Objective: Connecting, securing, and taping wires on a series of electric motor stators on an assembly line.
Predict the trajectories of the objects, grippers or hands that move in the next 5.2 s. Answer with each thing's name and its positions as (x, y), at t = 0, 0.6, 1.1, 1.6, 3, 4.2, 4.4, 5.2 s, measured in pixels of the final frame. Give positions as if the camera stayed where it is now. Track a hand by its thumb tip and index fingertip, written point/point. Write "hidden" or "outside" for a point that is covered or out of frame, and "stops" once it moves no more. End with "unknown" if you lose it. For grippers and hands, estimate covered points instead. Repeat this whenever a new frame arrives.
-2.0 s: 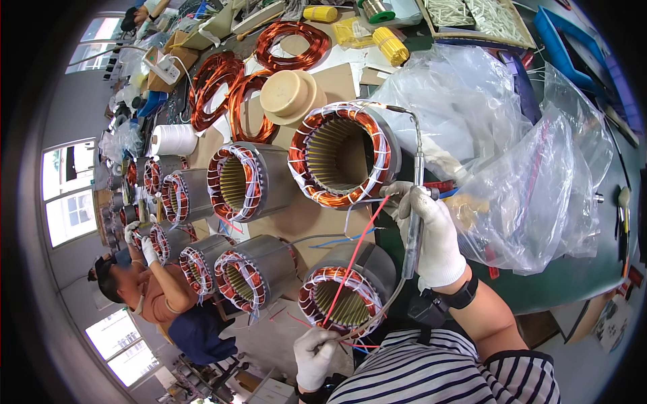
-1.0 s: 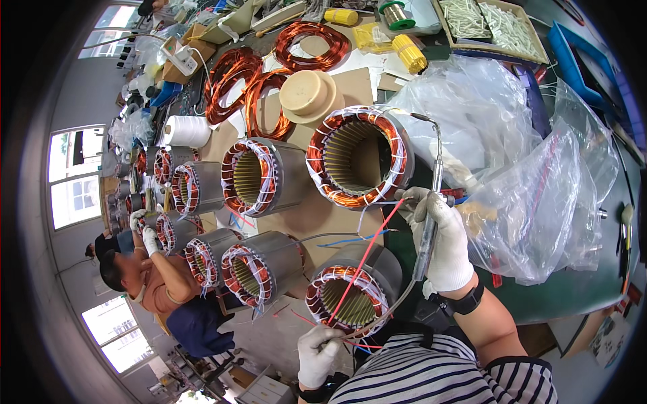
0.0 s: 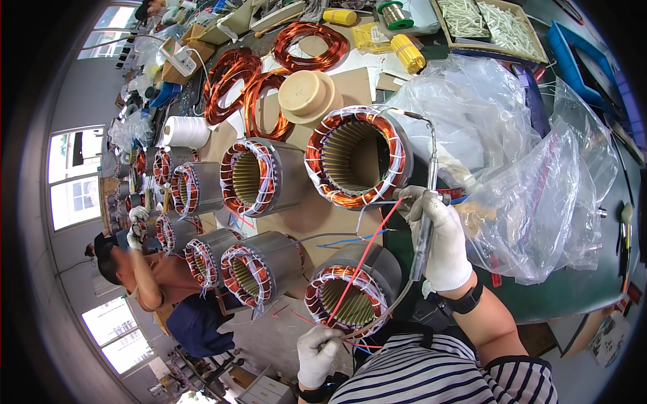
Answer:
right hand: (427, 199)/(412, 213) (426, 199)/(410, 208) (431, 191)/(405, 201) (425, 198)/(411, 208) (428, 200)/(407, 195) stops

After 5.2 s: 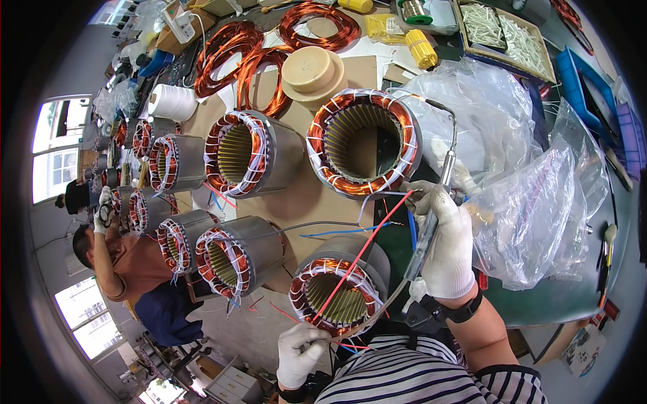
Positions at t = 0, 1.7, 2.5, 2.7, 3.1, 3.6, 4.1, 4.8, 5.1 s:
gas brazing torch with hose: (441, 201) (393, 122) (415, 201) (410, 204) (410, 203) (412, 204) (410, 204) (413, 203) (407, 201)
left hand: (323, 345)/(326, 335) (310, 343)/(314, 330) (300, 322)/(312, 309) (306, 324)/(315, 308) stops
right hand: (435, 191)/(415, 189) (414, 102)/(375, 122) (426, 175)/(402, 174) (422, 178)/(395, 190) (423, 181)/(394, 192) (422, 178)/(393, 175) (421, 178)/(396, 177) (422, 178)/(396, 178) (418, 177)/(386, 178)

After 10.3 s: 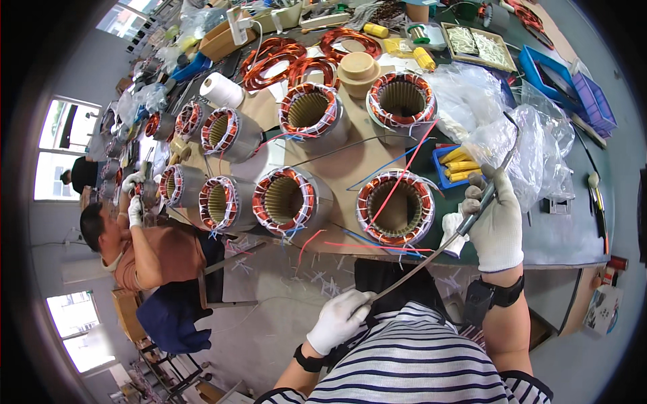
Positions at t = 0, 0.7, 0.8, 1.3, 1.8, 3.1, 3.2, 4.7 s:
gas brazing torch with hose: (489, 192) (532, 164) (538, 171) (538, 189) (538, 188) (409, 141) (409, 143) (350, 148)
left hand: (367, 308)/(371, 295) (362, 95)/(373, 88) (382, 81)/(391, 74) (398, 87)/(416, 84) (395, 90)/(413, 82) (355, 87)/(350, 90) (356, 86)/(350, 89) (270, 205)/(266, 183)
right hand: (502, 168)/(482, 165) (551, 150)/(536, 139) (555, 159)/(540, 146) (555, 178)/(543, 165) (554, 177)/(540, 164) (425, 118)/(407, 118) (425, 119)/(406, 119) (357, 137)/(345, 144)

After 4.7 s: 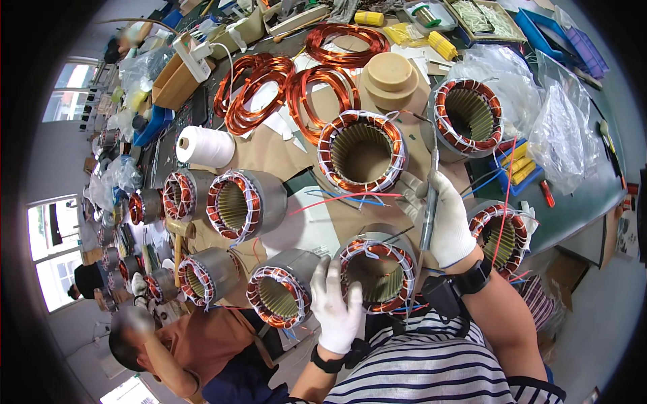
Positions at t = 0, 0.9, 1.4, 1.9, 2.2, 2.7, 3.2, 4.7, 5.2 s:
left hand: (355, 285)/(337, 261) (351, 272)/(334, 250) (350, 272)/(334, 251) (349, 274)/(333, 252) (349, 273)/(333, 253) (348, 274)/(332, 252) (347, 274)/(332, 251) stops

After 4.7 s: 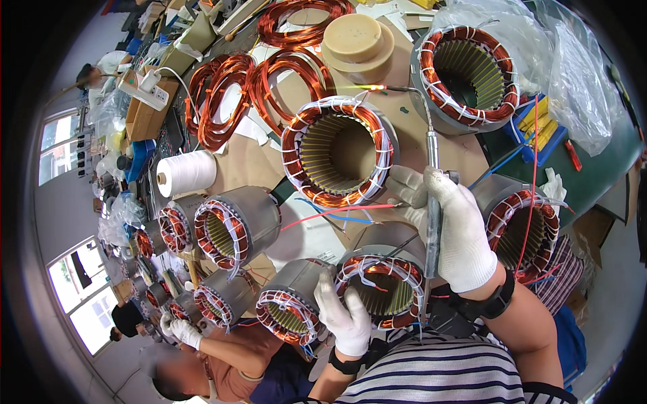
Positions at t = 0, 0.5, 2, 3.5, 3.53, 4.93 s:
gas brazing torch with hose: (434, 189) (432, 188) (431, 188) (434, 189) (434, 189) (497, 218)
left hand: (346, 292)/(326, 269) (347, 292)/(325, 269) (347, 293)/(324, 269) (349, 290)/(326, 269) (349, 290)/(326, 269) (353, 306)/(331, 285)
right hand: (433, 171)/(410, 191) (431, 170)/(410, 194) (432, 170)/(413, 197) (432, 169)/(409, 187) (431, 170)/(408, 188) (506, 185)/(486, 212)

